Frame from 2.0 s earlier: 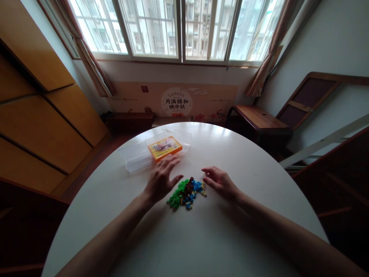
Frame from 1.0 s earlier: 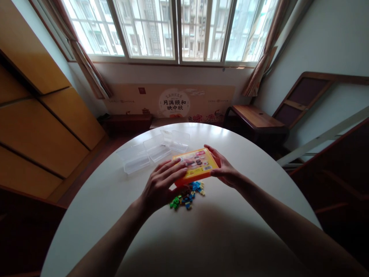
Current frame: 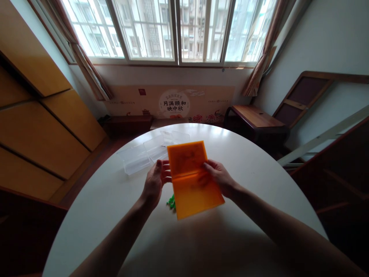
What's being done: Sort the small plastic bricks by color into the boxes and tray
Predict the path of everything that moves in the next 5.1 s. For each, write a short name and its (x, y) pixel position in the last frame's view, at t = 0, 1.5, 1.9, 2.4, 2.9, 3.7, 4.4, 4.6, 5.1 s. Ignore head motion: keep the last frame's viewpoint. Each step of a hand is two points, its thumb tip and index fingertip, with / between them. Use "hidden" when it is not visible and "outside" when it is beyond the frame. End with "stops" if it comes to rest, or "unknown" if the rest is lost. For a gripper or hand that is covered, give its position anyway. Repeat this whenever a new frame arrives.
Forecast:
orange hinged plastic box: (193, 177) (222, 146) stops
small clear hinged box: (180, 139) (186, 149) (192, 152) (196, 149) (193, 148) (201, 145) stops
small clear box with label: (166, 141) (166, 141) (166, 141) (166, 141) (166, 141) (170, 150) (181, 151) stops
large clear hinged box: (135, 159) (135, 159) (135, 159) (135, 159) (135, 159) (135, 159) (126, 161) (125, 158) (125, 157)
left hand: (160, 159)/(171, 162) (161, 169)/(160, 163) (161, 170)/(160, 165) (160, 171)/(160, 166) (158, 171)/(154, 163) (154, 171)/(149, 163) (149, 160)/(142, 153) (145, 153)/(140, 148) (150, 156)/(146, 148)
right hand: (203, 160)/(200, 162) (195, 158)/(196, 158) (205, 160)/(207, 161) (198, 160)/(203, 156) (195, 153)/(197, 151) (172, 154)/(175, 154) (184, 158)/(184, 153) (183, 160)/(183, 155) (183, 155)/(184, 154)

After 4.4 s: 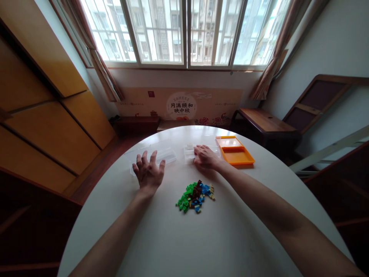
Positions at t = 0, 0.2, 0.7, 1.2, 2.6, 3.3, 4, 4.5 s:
large clear hinged box: (163, 153) (164, 153) (167, 153) hidden (175, 157) (177, 158) (178, 157) (180, 156)
large clear hinged box: (139, 160) (139, 157) (139, 156) hidden (153, 152) (154, 151) (157, 152) (158, 154)
left hand: (162, 160)/(156, 152) (159, 153)/(154, 148) (163, 156)/(158, 148) unknown
right hand: (195, 160)/(195, 155) (194, 162)/(194, 157) (195, 156)/(195, 155) (197, 157)/(194, 154) (175, 163)/(176, 162) (176, 163)/(173, 154) (177, 160)/(176, 151) (229, 151)/(231, 144)

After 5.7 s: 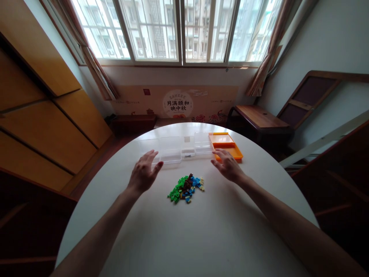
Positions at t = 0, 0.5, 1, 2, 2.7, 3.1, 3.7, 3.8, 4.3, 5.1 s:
pile of small colored bricks: (186, 189) (188, 189) (191, 187) (183, 181) stops
small green brick: hidden hidden hidden hidden hidden (172, 182) (183, 185) (183, 185) (182, 185) (219, 152)
left hand: (162, 165)/(158, 154) (192, 207)/(191, 173) (197, 195)/(199, 179) (167, 184)/(172, 183) (170, 184)/(174, 185) (171, 182)/(172, 183) (178, 187)/(181, 188) (179, 186)/(180, 186) (179, 187)/(182, 186) (168, 182)/(176, 181)
right hand: (212, 161)/(211, 154) (192, 202)/(192, 178) (197, 194)/(192, 187) (193, 185)/(188, 181) (193, 184)/(189, 182) (193, 182)/(189, 180) (186, 186)/(184, 188) (186, 186)/(184, 188) (184, 188)/(183, 188) (226, 151)/(224, 151)

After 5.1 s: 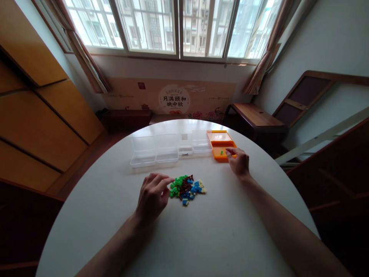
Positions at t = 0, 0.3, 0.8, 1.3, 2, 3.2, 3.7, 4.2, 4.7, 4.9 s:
small green brick: hidden hidden hidden (181, 187) (182, 187) (234, 150) (231, 152) (230, 153) (228, 154) (227, 154)
left hand: (166, 185)/(174, 183) (166, 187)/(172, 186) (171, 184)/(172, 186) (177, 188)/(179, 187) (178, 193)/(183, 192) (178, 190)/(180, 191) (176, 187)/(179, 187) (163, 188)/(171, 185) (171, 187)/(173, 190) (172, 185)/(173, 188)
right hand: (227, 151)/(225, 150) (219, 157)/(217, 156) (209, 165)/(206, 166) (184, 191)/(181, 196) (184, 190)/(181, 192) (234, 149)/(233, 148) (234, 151)/(232, 149) (223, 154)/(221, 153) (211, 161)/(209, 160) (205, 166)/(202, 166)

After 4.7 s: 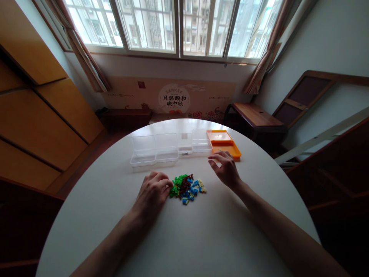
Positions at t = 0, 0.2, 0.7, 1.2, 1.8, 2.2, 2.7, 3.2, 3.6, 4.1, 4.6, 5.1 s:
small green brick: hidden hidden (180, 185) (184, 183) (221, 155) (224, 153) stops
small green brick: hidden hidden hidden hidden hidden hidden hidden (182, 184) (183, 187) (204, 165) (228, 150) (226, 151)
left hand: (170, 186)/(172, 189) (171, 184)/(172, 187) (178, 189)/(182, 189) (177, 186)/(179, 184) (173, 182)/(174, 181) (164, 183)/(172, 179) (170, 182)/(172, 183) (181, 189)/(184, 190) (181, 189)/(182, 191) (180, 188)/(180, 189) (178, 185)/(179, 187) (159, 184)/(165, 180)
right hand: (210, 160)/(208, 160) (204, 165)/(202, 165) (182, 188)/(180, 195) (186, 184)/(187, 185) (219, 153)/(218, 154) (227, 152)/(224, 151) (216, 158)/(214, 158) (187, 188)/(181, 189) (188, 191)/(180, 192) (204, 165)/(203, 165) (228, 149)/(228, 147) (221, 154)/(219, 152)

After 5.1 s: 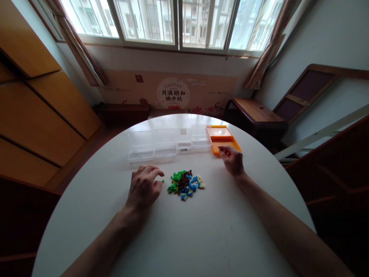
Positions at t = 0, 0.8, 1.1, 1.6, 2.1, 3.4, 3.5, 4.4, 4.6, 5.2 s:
small green brick: (163, 182) (179, 182) (180, 183) (203, 159) (223, 147) (223, 147) (223, 147) (223, 147) (223, 147) hidden
small green brick: hidden hidden hidden hidden hidden (176, 177) (178, 177) (182, 180) (193, 164) (224, 148)
left hand: (156, 180)/(163, 177) (177, 185)/(180, 186) (178, 185)/(179, 188) (177, 183)/(177, 183) (170, 178)/(174, 177) (174, 178)/(178, 176) (173, 179)/(177, 178) (178, 181)/(181, 182) (178, 180)/(178, 179) (174, 179)/(176, 177)
right hand: (221, 150)/(218, 147) (184, 186)/(178, 187) (184, 186)/(178, 188) (204, 160)/(202, 159) (226, 147)/(223, 145) (188, 181)/(183, 179) (188, 182)/(183, 180) (184, 182)/(182, 186) (197, 166)/(195, 166) (226, 146)/(223, 142)

